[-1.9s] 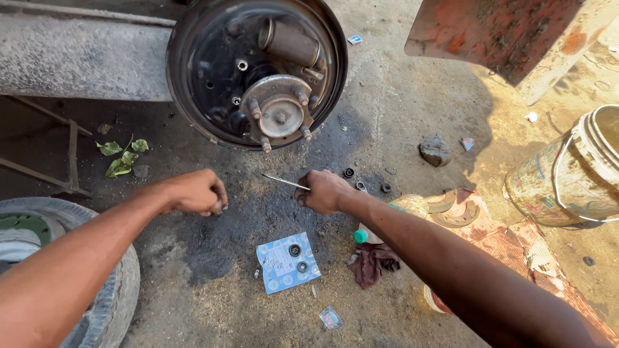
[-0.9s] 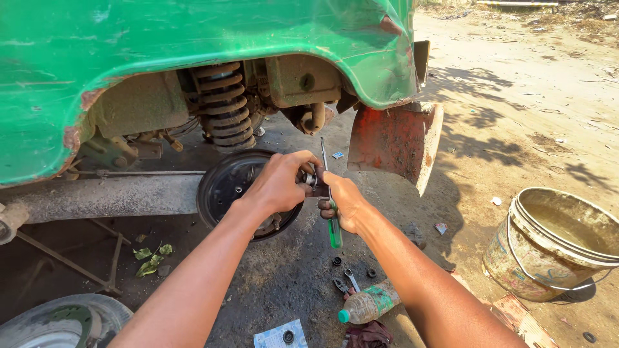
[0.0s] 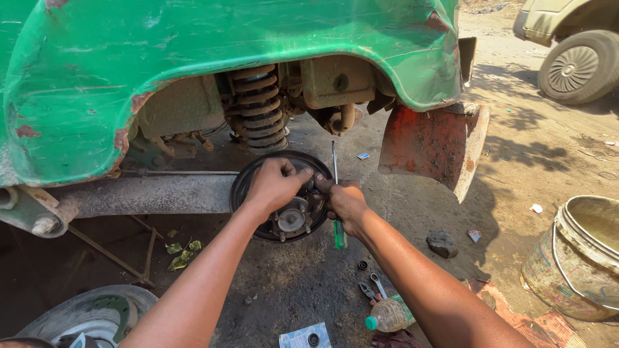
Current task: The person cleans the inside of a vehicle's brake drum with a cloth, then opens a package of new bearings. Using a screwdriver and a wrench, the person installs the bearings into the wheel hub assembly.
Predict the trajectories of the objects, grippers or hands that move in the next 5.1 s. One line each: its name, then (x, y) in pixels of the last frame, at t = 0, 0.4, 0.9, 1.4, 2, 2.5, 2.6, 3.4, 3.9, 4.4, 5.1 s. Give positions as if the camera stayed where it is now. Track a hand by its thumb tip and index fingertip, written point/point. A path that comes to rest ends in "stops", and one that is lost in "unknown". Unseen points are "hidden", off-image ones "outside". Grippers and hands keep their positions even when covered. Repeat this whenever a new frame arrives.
green-handled screwdriver: (337, 195) (335, 186) (339, 188) (339, 185) (336, 181) (334, 178) (333, 178) (345, 186) (343, 185) (361, 180) (375, 167)
left hand: (309, 172)/(290, 184) (310, 168)/(288, 186) (311, 166)/(290, 185) (310, 166)/(292, 185) (312, 166)/(291, 182) (314, 166)/(293, 183) (313, 167)/(293, 184) (311, 168)/(292, 182) (318, 172)/(295, 175) (307, 176)/(295, 170) (308, 172)/(293, 167)
right hand: (316, 176)/(320, 193) (318, 177)/(323, 191) (318, 178)/(322, 192) (317, 176)/(319, 190) (317, 176)/(324, 186) (316, 175)/(323, 185) (315, 175)/(324, 183) (326, 180)/(325, 181) (323, 173)/(320, 177) (345, 168)/(347, 182) (353, 174)/(368, 177)

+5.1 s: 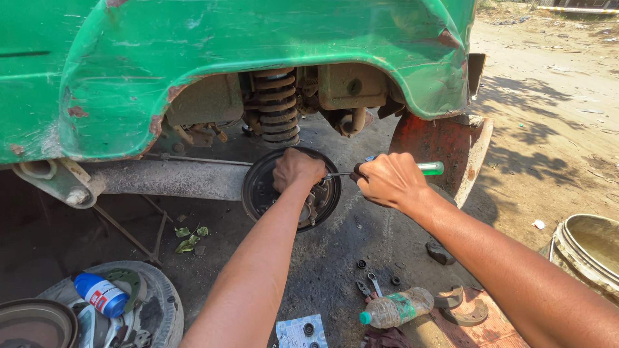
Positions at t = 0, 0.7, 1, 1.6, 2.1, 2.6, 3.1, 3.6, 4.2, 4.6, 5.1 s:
green-handled screwdriver: (382, 172) (367, 153) (361, 145) (359, 151) (369, 161) (369, 157) (366, 190) (362, 208) (335, 237) (347, 235) (324, 231)
left hand: (317, 171)/(302, 165) (318, 175)/(304, 167) (320, 174)/(304, 168) (325, 175)/(305, 169) (319, 176)/(306, 164) (322, 177)/(308, 170) (320, 174)/(308, 167) (321, 179)/(310, 171) stops
right hand: (360, 177)/(374, 181) (349, 176)/(365, 167) (345, 176)/(363, 166) (349, 174)/(351, 172) (365, 178)/(357, 176) (361, 167)/(371, 160) (354, 188)/(355, 189) (357, 208)/(353, 209) (335, 255)/(340, 213) (344, 245)/(349, 226) (319, 233)/(330, 224)

